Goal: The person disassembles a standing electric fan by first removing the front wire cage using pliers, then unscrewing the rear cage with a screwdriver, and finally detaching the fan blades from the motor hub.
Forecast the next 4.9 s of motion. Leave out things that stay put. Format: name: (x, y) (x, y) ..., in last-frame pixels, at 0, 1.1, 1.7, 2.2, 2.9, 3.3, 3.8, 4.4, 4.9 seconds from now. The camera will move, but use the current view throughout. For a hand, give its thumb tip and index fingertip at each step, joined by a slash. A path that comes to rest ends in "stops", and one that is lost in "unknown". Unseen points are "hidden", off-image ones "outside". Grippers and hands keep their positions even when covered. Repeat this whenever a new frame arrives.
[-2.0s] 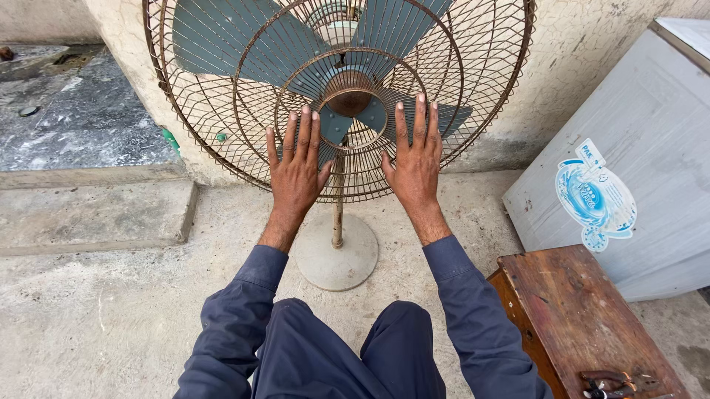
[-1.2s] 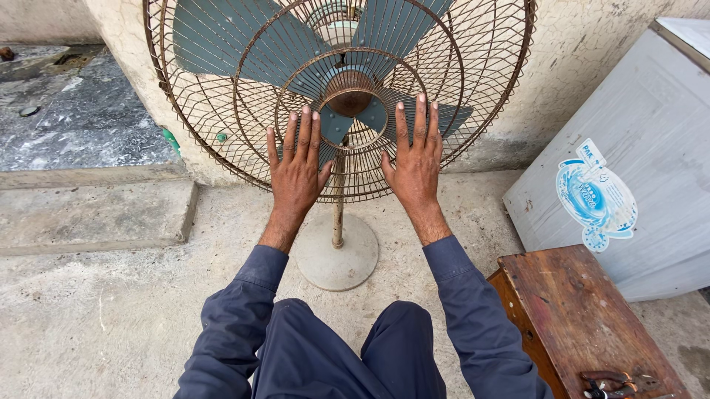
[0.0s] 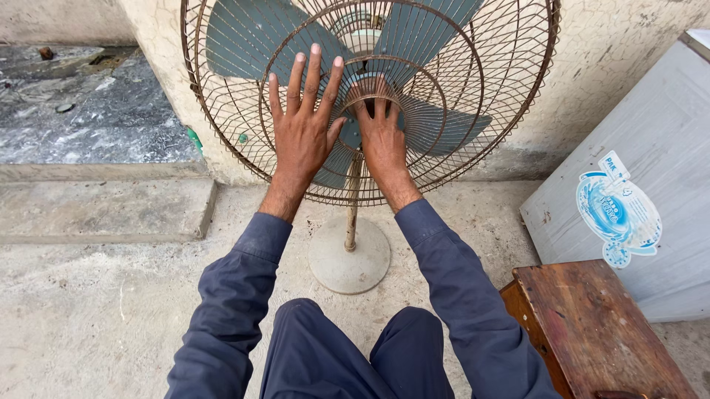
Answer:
pedestal fan with wire cage: (368, 86) (360, 89) (361, 97) (356, 91) (337, 78) (320, 71) (326, 60) (344, 54) (345, 59)
grey-green power cord: (357, 22) (357, 22) (357, 22) (357, 22) (357, 22) (357, 22) (357, 22) (357, 22) (372, 72)
left hand: (350, 123)/(340, 68) (323, 121)/(308, 62) (300, 112)/(299, 68) (445, 205)/(433, 148) (330, 167)/(257, 128) (236, 134)/(197, 108) (196, 81)/(164, 61) (386, 111)/(358, 66) (384, 112)/(362, 70)
right hand: (374, 132)/(358, 95) (509, 128)/(570, 109) (474, 145)/(521, 121) (462, 168)/(508, 144) (316, 220)/(319, 185) (379, 143)/(385, 112) (402, 128)/(439, 72) (452, 94)/(443, 79) (414, 110)/(408, 101)

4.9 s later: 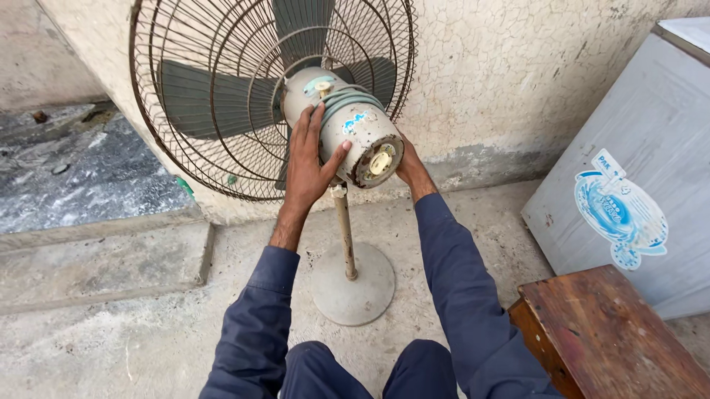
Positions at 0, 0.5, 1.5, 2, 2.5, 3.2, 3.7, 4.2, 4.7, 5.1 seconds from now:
grey-green power cord: (344, 100) (334, 100) (339, 108) (339, 124) (347, 109) (405, 104) (350, 100) (414, 127) (372, 200) (397, 198)
left hand: (349, 145)/(320, 106) (325, 145)/(301, 117) (325, 165)/(333, 155) (316, 158)/(320, 151) (332, 172)/(329, 170) (318, 135)/(315, 119) (315, 129)/(311, 120) (316, 135)/(312, 115) (309, 126)/(311, 115) (315, 129)/(314, 115)
right hand: (391, 131)/(385, 122) (402, 104)/(398, 115) (407, 141)/(397, 137) (423, 141)/(408, 153) (417, 139)/(405, 136) (433, 121)/(423, 117) (439, 128)/(437, 114) (424, 133)/(417, 137) (436, 122)/(433, 116) (406, 146)/(400, 138)

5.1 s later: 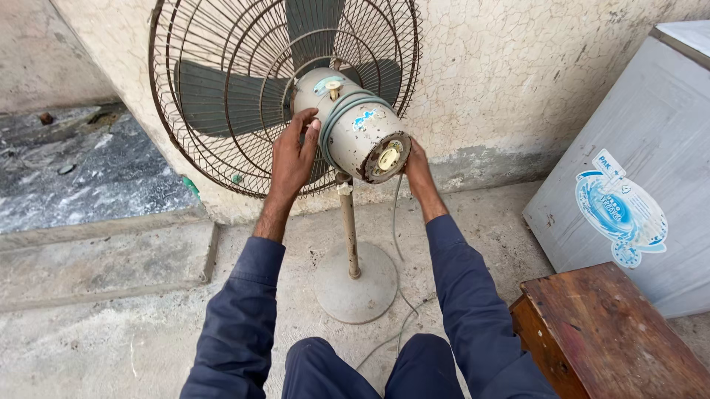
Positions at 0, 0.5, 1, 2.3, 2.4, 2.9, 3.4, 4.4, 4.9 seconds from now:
pedestal fan with wire cage: (312, 94) (307, 95) (310, 92) (304, 93) (304, 92) (305, 90) (308, 92) (303, 112) (303, 114)
grey-green power cord: (397, 194) (390, 183) (427, 179) (409, 245) (384, 304) stops
left hand: (317, 125)/(316, 113) (314, 121)/(319, 114) (316, 122)/(323, 117) (329, 127)/(335, 122) (331, 128)/(335, 121) (343, 144)/(338, 118) (338, 147)/(341, 120) (240, 114)/(195, 54) (241, 109)/(178, 65)
right hand: (405, 143)/(399, 136) (428, 111)/(412, 124) (432, 130)/(421, 139) (437, 242)/(432, 240) (448, 245)/(441, 231) (385, 150)/(402, 153) (388, 155)/(402, 147) (407, 135)/(403, 87) (335, 72)/(353, 70)

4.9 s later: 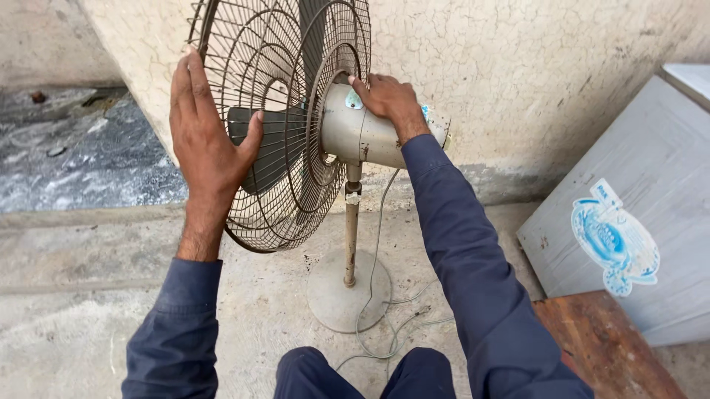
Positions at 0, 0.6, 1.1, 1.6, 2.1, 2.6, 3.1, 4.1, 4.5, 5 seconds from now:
pedestal fan with wire cage: (316, 120) (314, 121) (305, 131) (288, 161) (312, 160) (340, 141) (343, 133) (342, 134) (350, 136) (350, 136)
left hand: (254, 113)/(189, 63) (254, 116)/(186, 67) (253, 125)/(184, 75) (311, 139)/(250, 97) (294, 179)/(267, 146) (365, 233)/(364, 192) (380, 230)/(377, 186) (357, 219)/(359, 180) (364, 228)/(359, 184) (369, 230)/(364, 187)
right hand: (353, 77)/(370, 74) (368, 88)/(379, 83) (369, 125)/(375, 106) (280, 267)/(335, 204) (441, 232)/(456, 202) (520, 167)/(508, 154) (512, 150)/(499, 142) (382, 212)/(382, 171) (391, 201)/(389, 165) (395, 201)/(395, 163)

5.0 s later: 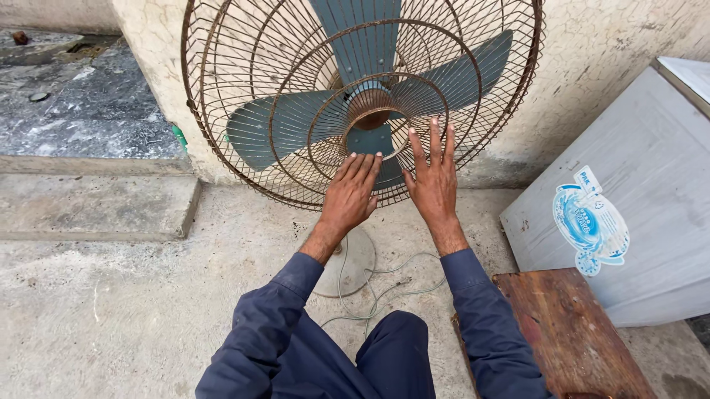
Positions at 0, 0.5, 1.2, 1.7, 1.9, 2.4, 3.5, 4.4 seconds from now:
brown-handled pliers: outside outside outside outside outside outside hidden (539, 318)
left hand: (376, 197)/(376, 154) (379, 196)/(380, 153) (381, 197)/(381, 155) (400, 241)/(405, 202) (414, 244)/(424, 211) (544, 350)/(564, 321) (548, 390)/(568, 361) (533, 347)/(520, 298)
right hand: (403, 171)/(410, 131) (406, 173)/(420, 131) (405, 183)/(420, 144) (417, 235)/(436, 204) (440, 253)/(462, 224) (577, 370)/(620, 368) (568, 384)/outside (543, 311)/(555, 294)

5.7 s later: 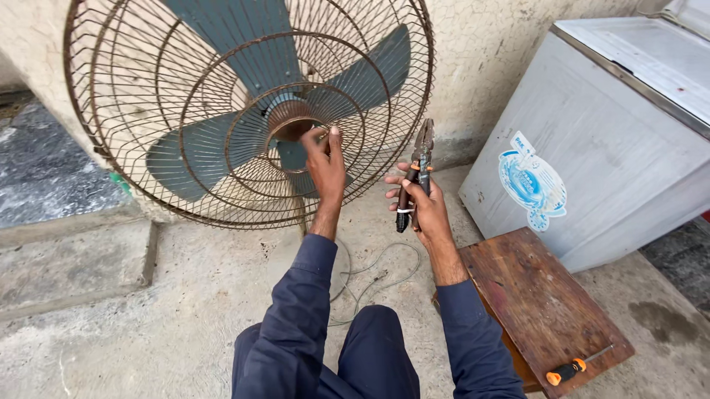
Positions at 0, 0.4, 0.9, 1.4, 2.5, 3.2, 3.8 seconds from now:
pedestal fan with wire cage: (286, 109) (275, 104) (256, 107) (263, 103) (276, 106) (268, 106) (260, 114)
brown-handled pliers: (417, 177) (440, 200) (399, 249) (391, 239) (402, 234) (431, 234) (434, 229)
left hand: (334, 130)/(323, 128) (296, 130)/(294, 128) (210, 129)/(234, 150) (227, 127)/(235, 131) (404, 131)/(397, 116) (409, 137)/(396, 119) (414, 110)/(439, 84)
right hand: (406, 182)/(400, 167) (435, 204)/(423, 190) (396, 259)/(377, 240) (391, 250)/(373, 230) (409, 237)/(391, 225) (430, 245)/(417, 236) (434, 237)/(408, 215)

